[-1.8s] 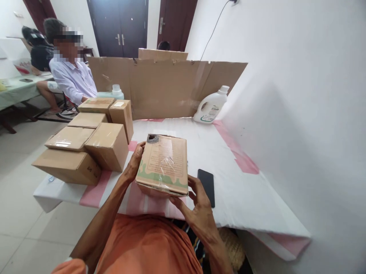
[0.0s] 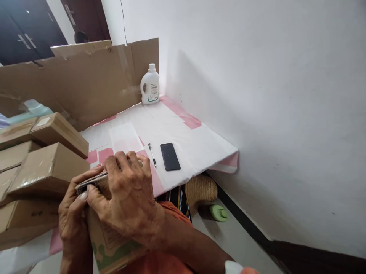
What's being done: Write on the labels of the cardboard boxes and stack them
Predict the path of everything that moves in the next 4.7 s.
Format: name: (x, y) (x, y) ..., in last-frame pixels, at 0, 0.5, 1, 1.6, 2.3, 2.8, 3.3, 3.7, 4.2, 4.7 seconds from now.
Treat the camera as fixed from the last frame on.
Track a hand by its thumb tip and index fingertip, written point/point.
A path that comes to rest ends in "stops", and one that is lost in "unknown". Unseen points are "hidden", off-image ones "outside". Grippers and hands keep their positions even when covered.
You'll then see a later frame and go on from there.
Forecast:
cardboard box with green print: (112, 227) (133, 203) (133, 198) (131, 205) (129, 205) (126, 203) (129, 207) (131, 208) (134, 208) (104, 226)
clear pen with black grip: (152, 155) (152, 155) (155, 140) (144, 173) (146, 167) (162, 120) (147, 150) (144, 151) (137, 155) (137, 155)
black smartphone: (170, 157) (170, 157) (170, 157) (170, 157) (170, 157) (170, 157) (170, 157) (168, 157) (177, 138) (112, 210)
left hand: (91, 187)/(95, 174) (116, 190)/(104, 165) (117, 189)/(106, 163) (124, 193)/(109, 166) (122, 195)/(108, 166) (111, 193)/(100, 167) (112, 191)/(101, 166) (112, 192)/(101, 167) (114, 192)/(103, 167) (108, 199)/(100, 171)
right hand: (87, 185)/(101, 170) (153, 138)/(154, 141) (152, 148)/(156, 153) (124, 179)/(122, 179) (129, 171)/(130, 176) (151, 130)/(151, 133) (151, 159)/(153, 154) (164, 162)/(172, 157) (175, 146)/(169, 140) (147, 180)/(112, 197)

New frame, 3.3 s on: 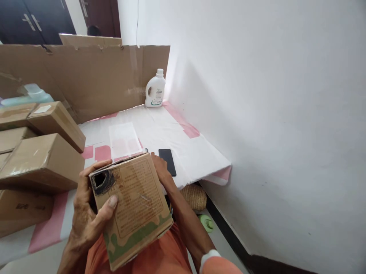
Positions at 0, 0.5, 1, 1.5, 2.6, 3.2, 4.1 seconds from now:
cardboard box with green print: (132, 209) (137, 217) (132, 219) (73, 259) (83, 238) (125, 215) (119, 189)
black smartphone: (168, 161) (166, 161) (187, 146) (130, 210) hidden (178, 157) hidden
left hand: (116, 191)/(106, 163) (116, 192)/(106, 165) (118, 192)/(108, 165) (112, 198)/(104, 169) (107, 195)/(99, 166) (107, 191)/(97, 164) (100, 173)/(94, 153)
right hand: (149, 161)/(152, 157) (162, 165)/(170, 162) (182, 153)/(175, 146) (157, 185)/(119, 198) unknown

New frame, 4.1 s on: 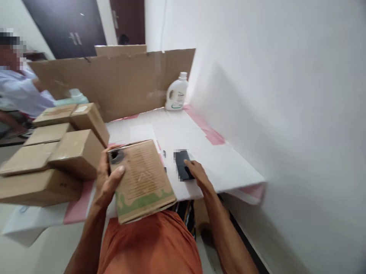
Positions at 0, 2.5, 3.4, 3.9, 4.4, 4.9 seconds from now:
cardboard box with green print: (142, 180) (186, 109) (190, 100) stops
left hand: (124, 166)/(120, 148) (174, 116)/(170, 115) (167, 133)/(166, 126) (168, 134)/(166, 128) (159, 131)/(156, 128) (78, 164)/(48, 166)

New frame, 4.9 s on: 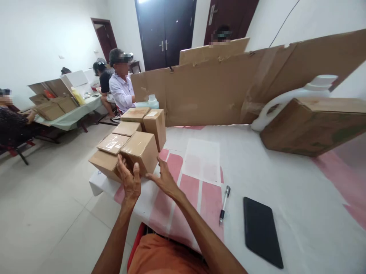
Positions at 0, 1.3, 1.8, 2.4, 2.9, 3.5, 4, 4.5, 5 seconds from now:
plain taped cardboard box: (140, 152) (185, 162) (187, 165) (194, 176) (193, 181) (186, 178) (191, 210) (185, 206) (180, 236)
left hand: (136, 163)/(119, 154) (169, 181)/(167, 168) (169, 172)/(172, 174) (168, 184)/(174, 181) (184, 220)/(185, 199) (167, 185)/(163, 174) (172, 248)/(171, 246) (200, 182)/(199, 174) (191, 195)/(186, 195)
right hand: (147, 173)/(156, 156) (205, 182)/(202, 169) (190, 193)/(210, 176) (223, 194)/(206, 185) (224, 198)/(212, 189) (238, 177)/(219, 175) (206, 160)/(204, 167) (219, 181)/(213, 181) (201, 200)/(194, 192)

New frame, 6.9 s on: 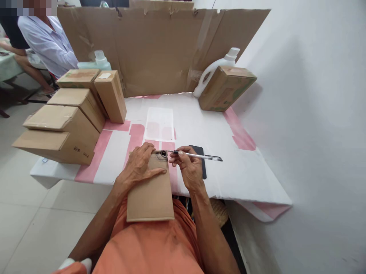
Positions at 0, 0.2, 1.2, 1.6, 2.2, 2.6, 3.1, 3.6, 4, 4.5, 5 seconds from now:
clear pen with black grip: (193, 155) (188, 158) (191, 152) (181, 145) (180, 150) stops
black smartphone: (200, 162) (200, 162) (200, 162) (200, 162) (197, 160) (200, 158) (175, 159) (169, 163) (168, 167) (196, 162) (196, 166)
left hand: (164, 170)/(158, 153) (164, 170)/(158, 153) (164, 170)/(157, 153) (162, 167)/(155, 151) (162, 165)/(155, 150) (162, 165)/(155, 150) (155, 162)/(155, 153) (151, 164)/(155, 155) (151, 162)/(154, 153) (161, 165)/(156, 150) (161, 163)/(155, 149)
right hand: (180, 150)/(179, 151) (170, 152)/(170, 155) (175, 151)/(177, 156) (177, 152)/(180, 148) (191, 165)/(202, 163) (193, 161)/(191, 157) (189, 153)/(162, 157) (182, 154)/(160, 161) (179, 158)/(159, 163) (204, 157)/(188, 156) (201, 162)/(189, 162)

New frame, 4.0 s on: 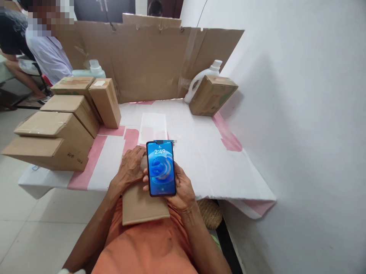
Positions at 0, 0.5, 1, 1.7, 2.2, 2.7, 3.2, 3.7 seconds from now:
plain taped cardboard box: (144, 194) (145, 191) (146, 189) (146, 189) (147, 186) (145, 184) (144, 147) (152, 129)
black smartphone: (161, 168) (188, 163) (189, 168) (182, 168) (185, 170) stops
left hand: (146, 165)/(149, 157) (155, 167)/(150, 153) (155, 166)/(149, 152) (155, 166)/(149, 151) (150, 157)/(147, 145) unknown
right hand: (171, 160)/(153, 165) (195, 158)/(181, 158) (193, 163)/(182, 164) (188, 161)/(183, 167) (192, 168)/(189, 171) (158, 220)/(160, 178) (171, 145)/(158, 151) (162, 145)/(162, 138)

